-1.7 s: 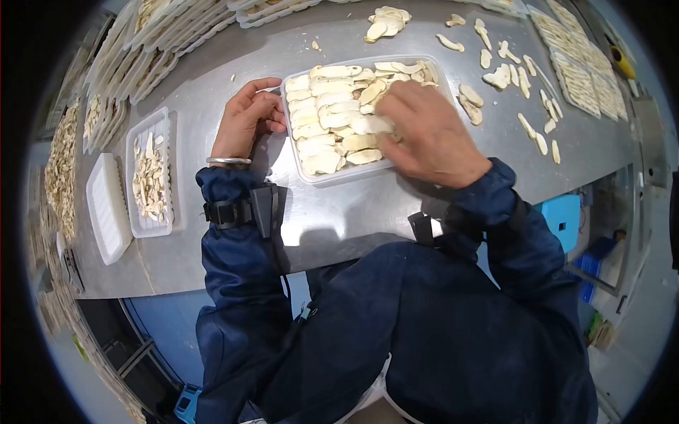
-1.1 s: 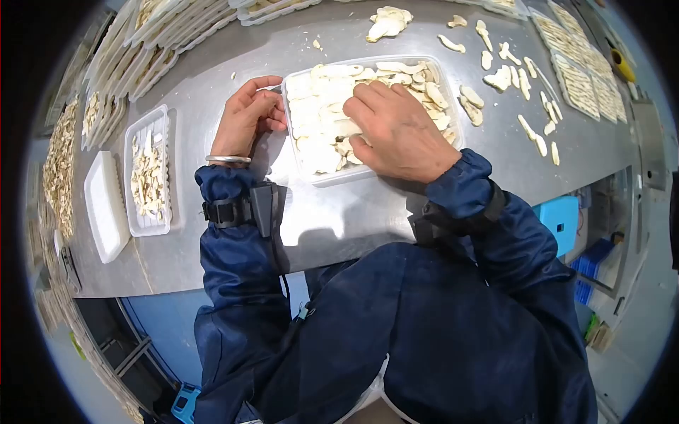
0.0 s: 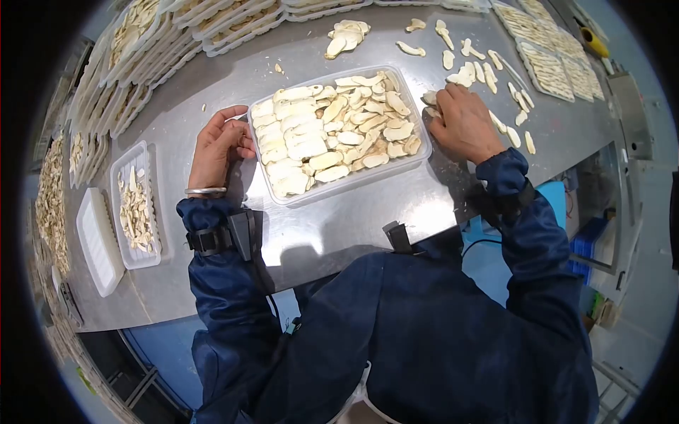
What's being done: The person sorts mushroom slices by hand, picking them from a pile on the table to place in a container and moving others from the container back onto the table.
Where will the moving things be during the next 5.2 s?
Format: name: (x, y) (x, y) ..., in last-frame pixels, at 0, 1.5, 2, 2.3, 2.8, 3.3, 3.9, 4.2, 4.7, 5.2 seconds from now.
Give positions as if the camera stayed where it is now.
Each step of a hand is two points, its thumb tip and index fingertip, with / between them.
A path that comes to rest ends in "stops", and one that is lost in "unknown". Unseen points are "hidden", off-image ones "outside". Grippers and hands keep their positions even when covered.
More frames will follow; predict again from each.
broad curved mushroom slice: (432, 111) (443, 132) (456, 130) (453, 138) (450, 139) (325, 156) (336, 142) (314, 160) stops
right hand: (441, 116)/(445, 105) (452, 134)/(451, 123) (461, 130)/(455, 120) (487, 150)/(481, 137) (463, 149)/(465, 140) (340, 162)/(332, 148) (346, 147)/(339, 133) (514, 113)/(517, 110) (498, 133)/(504, 132) (493, 127)/(496, 125)

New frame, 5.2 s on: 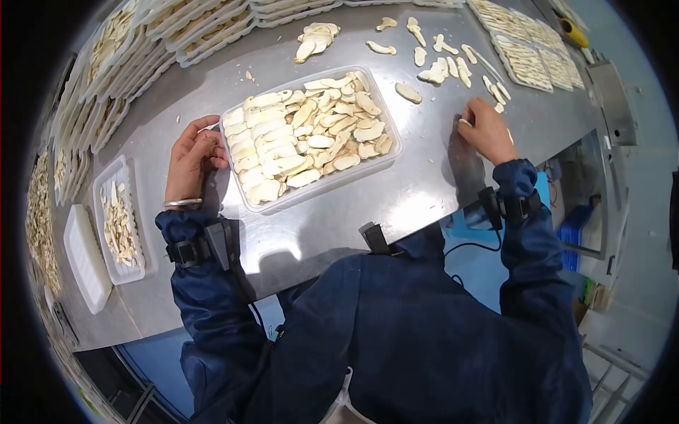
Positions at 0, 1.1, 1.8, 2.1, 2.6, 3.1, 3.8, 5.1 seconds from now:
slender mushroom slice: (465, 123) (415, 136) (299, 170) (298, 172) (293, 175) (288, 178) (288, 178) hidden
long mushroom slice: (464, 71) (464, 71) (464, 71) (464, 71) (464, 71) (464, 70) (454, 102) (454, 102)
oblong mushroom slice: (453, 67) (453, 67) (453, 67) (453, 67) (453, 67) (453, 67) (457, 73) (291, 178)
right hand: (467, 121)/(470, 119) (429, 144)/(432, 138) (309, 175)/(302, 163) (305, 175)/(301, 163) (484, 81)/(484, 78) (467, 83)/(474, 82) (467, 78)/(467, 79) (310, 182)/(308, 164)

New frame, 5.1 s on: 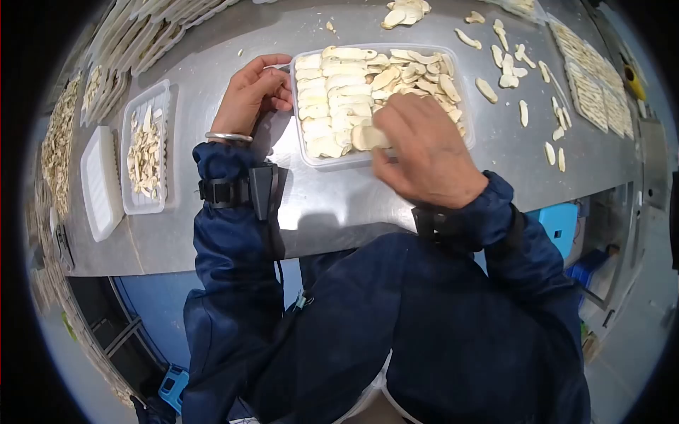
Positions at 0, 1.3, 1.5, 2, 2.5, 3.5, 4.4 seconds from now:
left hand: (281, 74)/(291, 61) (235, 75)/(248, 62) (271, 123)/(285, 165) (281, 103)/(302, 162) (284, 104)/(307, 162) (288, 101)/(302, 146) (289, 104)/(304, 152)
right hand: (386, 148)/(391, 129) (441, 106)/(425, 128) (434, 106)/(419, 127) (422, 108)/(412, 132) (415, 107)/(410, 133) (413, 108)/(407, 131) (407, 103)/(401, 125)

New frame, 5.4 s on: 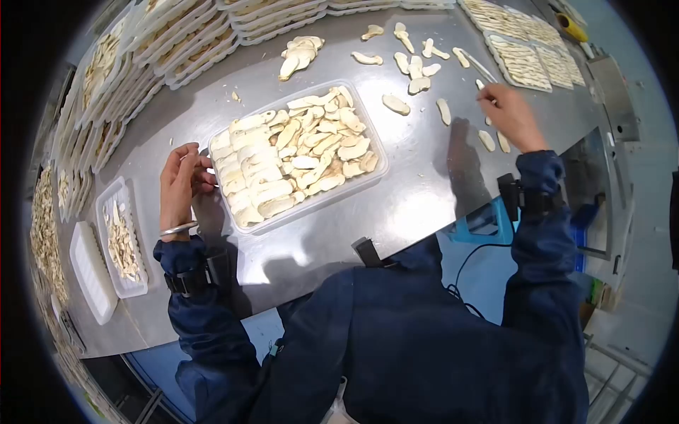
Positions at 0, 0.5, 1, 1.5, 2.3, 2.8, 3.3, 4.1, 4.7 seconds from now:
long mushroom slice: (443, 111) (446, 107) (447, 108) (330, 101) (273, 112) stops
crescent mushroom slice: (367, 58) (367, 58) (367, 58) (367, 58) (367, 58) (362, 57) (371, 69) (375, 77) (377, 77)
right hand: (483, 100)/(483, 97) (450, 115)/(460, 110) (453, 112)/(461, 108) (328, 102)/(333, 88) (280, 113)/(282, 98) (378, 53)/(375, 44) (384, 63)/(383, 63) (382, 76)/(386, 66) (399, 111)/(406, 98)

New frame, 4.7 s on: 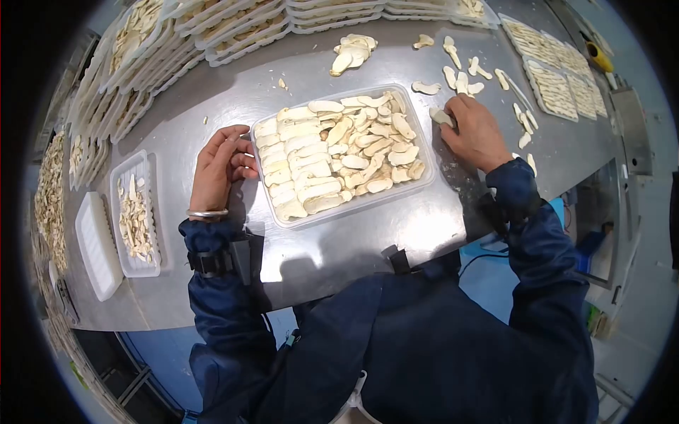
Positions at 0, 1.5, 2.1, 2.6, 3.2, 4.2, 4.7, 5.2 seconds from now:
oval mushroom slice: (440, 117) (477, 135) stops
wide mushroom slice: hidden (477, 110) (475, 101) (475, 107) (479, 108) (478, 103) (363, 112) (329, 114)
right hand: (446, 125)/(454, 114) (489, 117)/(492, 113) (472, 103)/(480, 95) (479, 116)/(488, 114) (479, 116)/(490, 111) (480, 110)/(492, 110) (378, 118)/(378, 98) (338, 115)/(338, 98)

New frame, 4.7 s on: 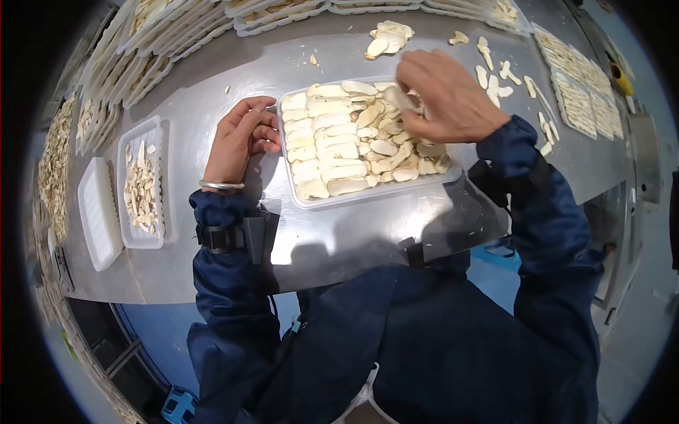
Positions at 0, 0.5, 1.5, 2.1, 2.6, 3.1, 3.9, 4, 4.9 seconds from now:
crescent mushroom slice: hidden hidden (457, 84) (387, 104) (358, 103) (366, 105) stops
wide mushroom slice: (399, 99) (362, 96) stops
left hand: (259, 106)/(274, 102) (260, 106)/(275, 102) (260, 104)/(275, 102) (259, 106)/(274, 102) (259, 107)/(274, 103) (262, 105)/(275, 103) (271, 45)/(284, 108) (301, 41)/(304, 105) (324, 39)/(325, 104)
right hand: (415, 106)/(419, 86) (373, 98)/(375, 81) (472, 91)/(472, 79) (395, 107)/(395, 92) (373, 109)/(369, 93) (494, 73)/(496, 66) (449, 77)/(428, 93) (449, 76)/(428, 91) (442, 75)/(421, 88)

